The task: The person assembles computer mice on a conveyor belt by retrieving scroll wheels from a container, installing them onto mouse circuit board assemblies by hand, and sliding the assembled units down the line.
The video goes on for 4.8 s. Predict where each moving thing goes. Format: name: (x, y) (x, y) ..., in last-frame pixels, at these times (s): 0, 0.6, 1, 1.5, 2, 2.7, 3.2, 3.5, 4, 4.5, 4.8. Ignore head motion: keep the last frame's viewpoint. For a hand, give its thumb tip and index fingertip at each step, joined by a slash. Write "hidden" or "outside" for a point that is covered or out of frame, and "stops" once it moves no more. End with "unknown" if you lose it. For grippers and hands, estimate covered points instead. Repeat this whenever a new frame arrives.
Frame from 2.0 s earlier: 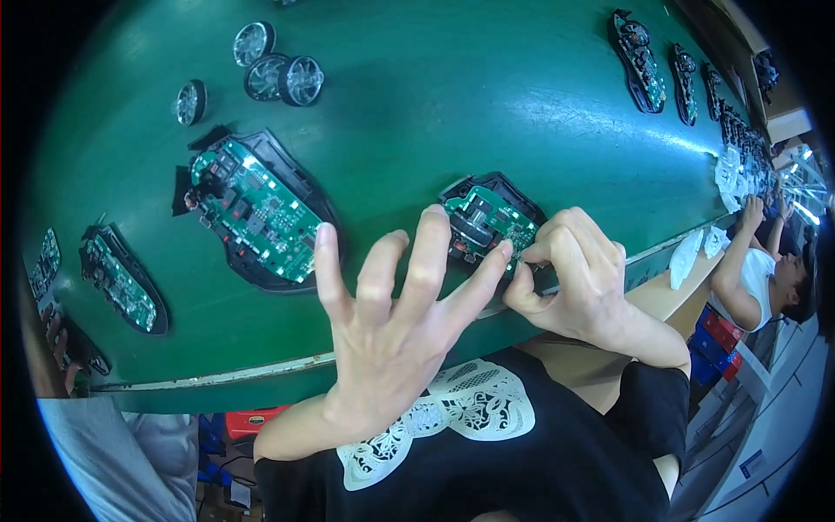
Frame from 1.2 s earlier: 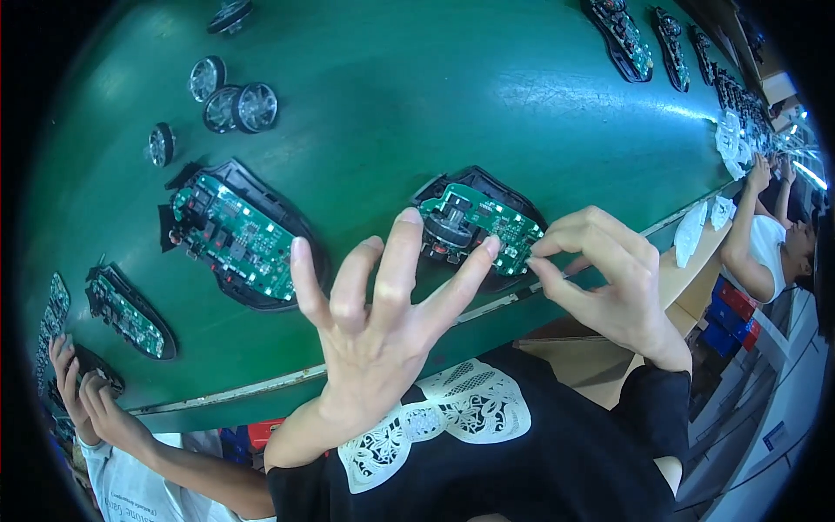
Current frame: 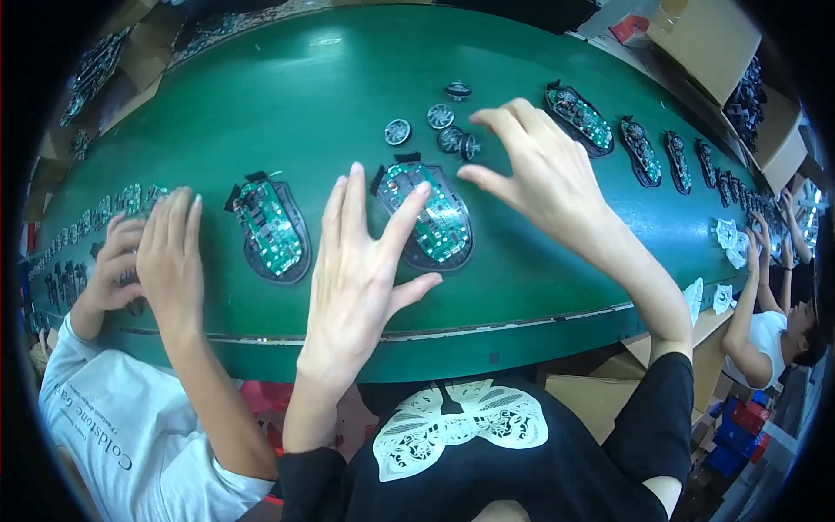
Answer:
black mouse base with green circuit board: (425, 214) (490, 252) (496, 255) (503, 256) (508, 256) (493, 270) stops
black spoked scroll wheel: (468, 146) (512, 219) (490, 228) (497, 224) (497, 224) (470, 264) (474, 265) (476, 265) (472, 265) (471, 270) (468, 271)
left hand: (415, 274)/(426, 189) (466, 311)/(496, 255) (470, 315)/(493, 265) (475, 314)/(498, 261) (480, 317)/(506, 264) (462, 327)/(494, 284) (465, 315)/(499, 280) (462, 321)/(496, 280) (465, 320)/(497, 283) (458, 324)/(498, 287) (446, 324)/(491, 289)
right hand: (475, 170)/(482, 133) (514, 239)/(507, 197) (496, 250)/(483, 208) (504, 245)/(490, 206) (506, 246)/(491, 208) (533, 289)/(535, 277) (526, 298)/(530, 288) (522, 292)/(533, 293) (522, 298)/(533, 290) (533, 302)/(536, 290) (522, 301)/(527, 288)

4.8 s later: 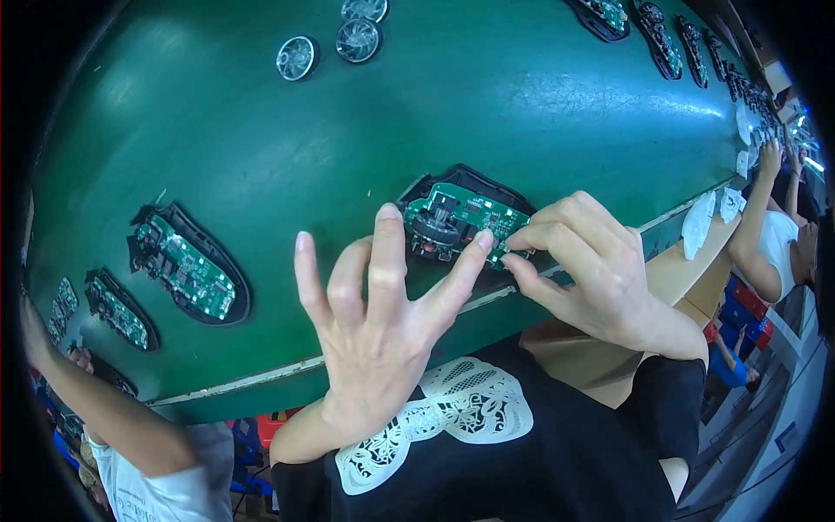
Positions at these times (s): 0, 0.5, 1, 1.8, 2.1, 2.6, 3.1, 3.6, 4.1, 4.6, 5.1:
black mouse base with green circuit board: (467, 222) (476, 215) outside outside outside outside outside stops
black mouse base with green circuit board: (190, 262) (190, 262) (195, 260) (217, 253) (293, 254) (357, 242) (362, 238) (362, 240) (375, 230) (371, 228) (372, 248)
black spoked scroll wheel: (437, 231) (440, 210) outside outside outside outside outside stops
black spoked scroll wheel: outside outside outside outside outside outside (319, 225) (324, 218) (328, 211) (334, 201) (334, 234)
left hand: (427, 290)/(472, 246) (412, 308)/(424, 241) (252, 301)/(178, 230) (271, 318)/(201, 213) (338, 322)/(289, 207) (343, 328)/(284, 241) (361, 321)/(363, 249) (364, 322)/(362, 250) (369, 319)/(364, 252) (367, 314)/(364, 244) (364, 332)/(376, 269)
right hand: (517, 255)/(521, 243) (504, 270)/(495, 221) outside (512, 14)/outside (526, 46)/outside outside (373, 231)/(256, 199) (355, 230)/(237, 191) (372, 218)/(292, 179) (411, 235)/(318, 187) (436, 236)/(418, 228)

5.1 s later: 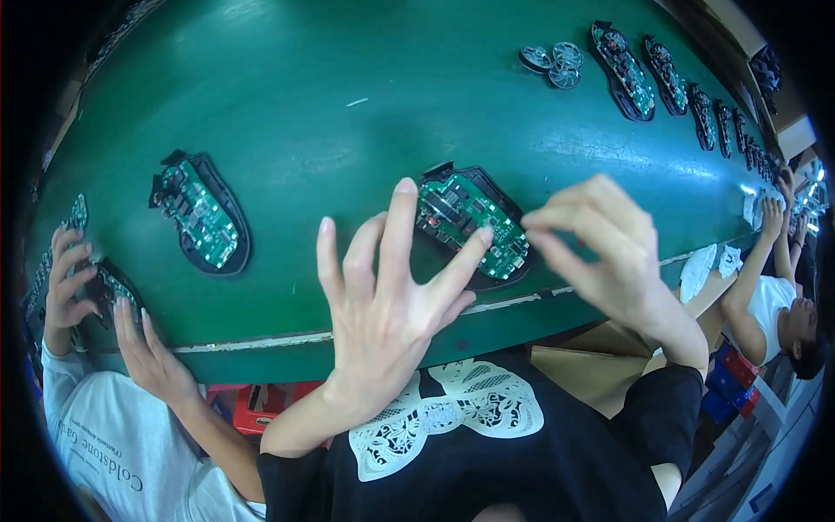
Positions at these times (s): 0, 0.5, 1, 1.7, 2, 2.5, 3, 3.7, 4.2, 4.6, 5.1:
black mouse base with green circuit board: (474, 226) (476, 226) (477, 223) (469, 143) (503, 57) stops
black mouse base with green circuit board: (201, 213) (201, 213) (201, 213) (201, 213) (201, 213) (214, 207) (369, 213) (394, 218) (396, 216) (394, 218) (399, 227)
black spoked scroll wheel: (445, 207) (449, 215) (453, 212) (437, 108) (476, 17) stops
black spoked scroll wheel: (536, 59) (536, 59) (536, 59) (576, 121) (550, 173) (560, 175) (499, 147) (354, 196) (361, 205) (365, 211) (370, 218)
left hand: (439, 297)/(483, 239) (437, 294)/(480, 243) (442, 285)/(484, 240) (405, 153)/(464, 134) (427, 45)/(497, 23) (253, 271)/(193, 165) (394, 277)/(365, 170) (370, 283)/(384, 235) (365, 273)/(386, 232) (369, 267)/(387, 224) (367, 281)/(393, 243)
right hand: (535, 223)/(535, 211) (507, 259)/(515, 252) (512, 257)/(520, 252) (548, 129)/(569, 107) (528, 186)/(548, 157) (565, 210)/(557, 151) (502, 168)/(477, 132) (365, 212)/(327, 167) (412, 218)/(335, 164) (416, 219)/(341, 164) (436, 271)/(439, 258)

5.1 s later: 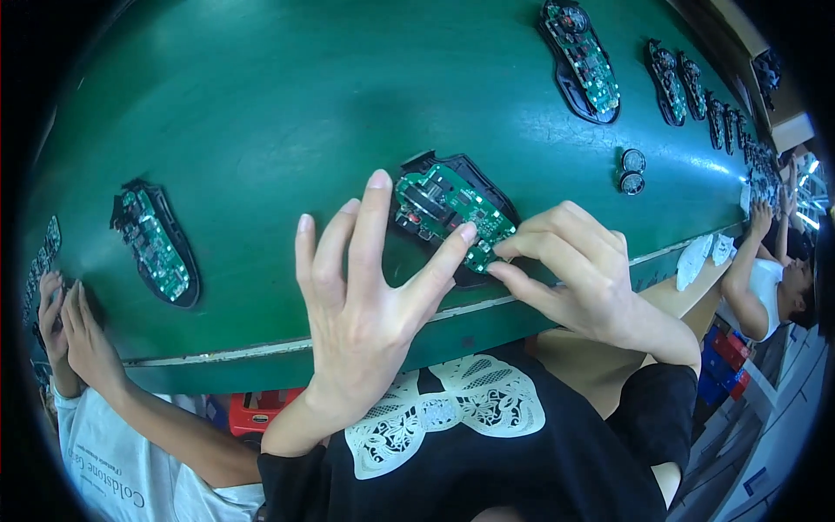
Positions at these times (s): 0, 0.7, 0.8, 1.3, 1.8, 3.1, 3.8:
black mouse base with green circuit board: (581, 61) (581, 61) (581, 61) (581, 61) (581, 61) (581, 61) (632, 73)
black mouse base with green circuit board: (457, 215) (466, 211) (468, 210) (482, 210) (490, 206) (533, 34) (532, 28)
black mouse base with green circuit board: (157, 244) (157, 244) (157, 244) (157, 244) (157, 244) (157, 244) (211, 195)
black spoked scroll wheel: (571, 22) (571, 22) (571, 22) (571, 22) (571, 22) (571, 22) (626, 43)
black spoked scroll wheel: (428, 206) (437, 206) (440, 204) (451, 202) (464, 197) outside outside
black spoked scroll wheel: (633, 162) (633, 162) (633, 162) (633, 162) (633, 162) (645, 156) (543, 132)
black spoked scroll wheel: (631, 183) (631, 183) (631, 183) (631, 183) (631, 183) (655, 175) (585, 150)
left hand: (420, 272)/(460, 233) (427, 273)/(471, 227) (432, 271)/(474, 225) (440, 271)/(482, 224) (450, 267)/(494, 221) (469, 47)/(519, 1) (247, 271)/(198, 178)
right hand: (499, 261)/(508, 250) (504, 248)/(512, 244) (507, 247)/(514, 241) (535, 248)/(539, 232) (523, 245)/(533, 231) (626, 176)/(647, 134) (614, 124)/(626, 83)

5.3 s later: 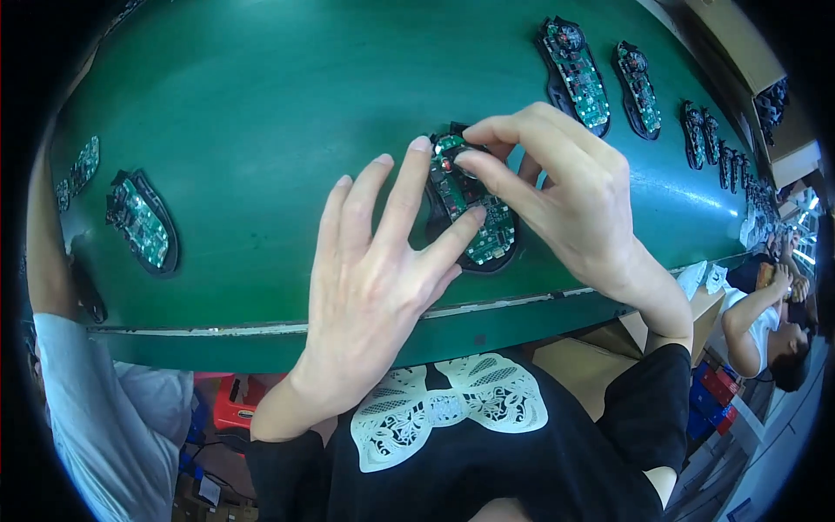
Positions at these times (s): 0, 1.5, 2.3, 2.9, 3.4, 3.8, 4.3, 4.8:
black mouse base with green circuit board: (472, 202) (463, 216) (458, 218) (421, 54) (451, 52) stops
black mouse base with green circuit board: (141, 222) (141, 222) (141, 222) (141, 222) (163, 200) (382, 192) (430, 208) (438, 204)
black spoked scroll wheel: (467, 151) (437, 200) (426, 203) (403, 23) (444, 16) stops
black spoked scroll wheel: (600, 184) (600, 184) (600, 184) (612, 172) (514, 202) (506, 185) (431, 166) (425, 173)
left hand: (423, 269)/(471, 216) (425, 274)/(460, 228) (405, 271)/(454, 228) (349, 60)/(394, 15) (212, 224)/(168, 177) (405, 275)/(408, 198) (402, 282)/(430, 220) (412, 281)/(438, 222)
right hand: (467, 162)/(469, 130) (514, 227)/(516, 207) (577, 223)/(574, 190) (608, 191)/(605, 153) (516, 235)/(489, 153) (501, 222)/(490, 152) (419, 179)/(459, 171) (440, 203)/(426, 154)

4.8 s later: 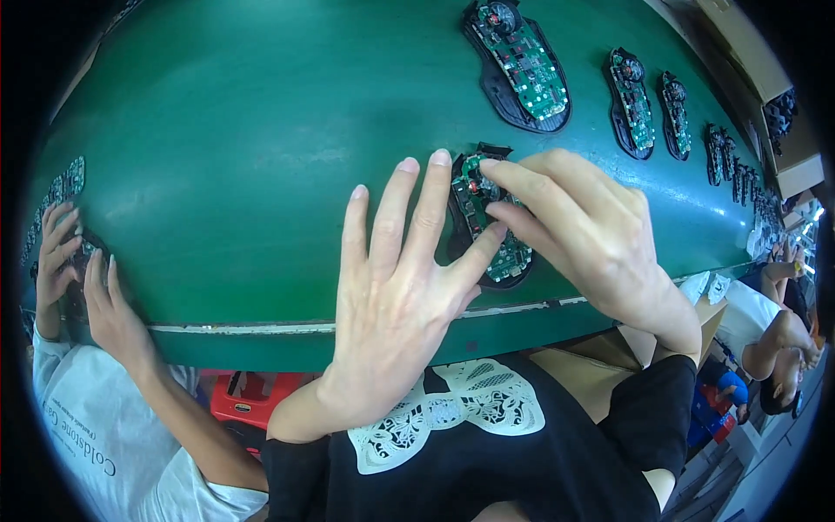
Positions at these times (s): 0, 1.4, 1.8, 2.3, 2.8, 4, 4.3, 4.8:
black mouse base with green circuit board: (492, 217) (480, 229) (488, 228) (445, 107) (399, 26) stops
black mouse base with green circuit board: hidden (170, 209) (170, 209) (170, 209) hidden (361, 201) stops
black spoked scroll wheel: (491, 187) (458, 219) (467, 220) (409, 68) outside stops
left hand: (455, 291)/(489, 234) (432, 296)/(476, 251) (442, 297)/(484, 251) (375, 143)/(395, 101) (220, 136)/(215, 60) (330, 246)/(303, 181) (322, 231)/(300, 169) (311, 229)/(288, 170)
right hand: (498, 216)/(494, 168) (508, 271)/(520, 261) (518, 271)/(524, 259) (628, 166)/(647, 133) (671, 150)/(682, 122) unknown

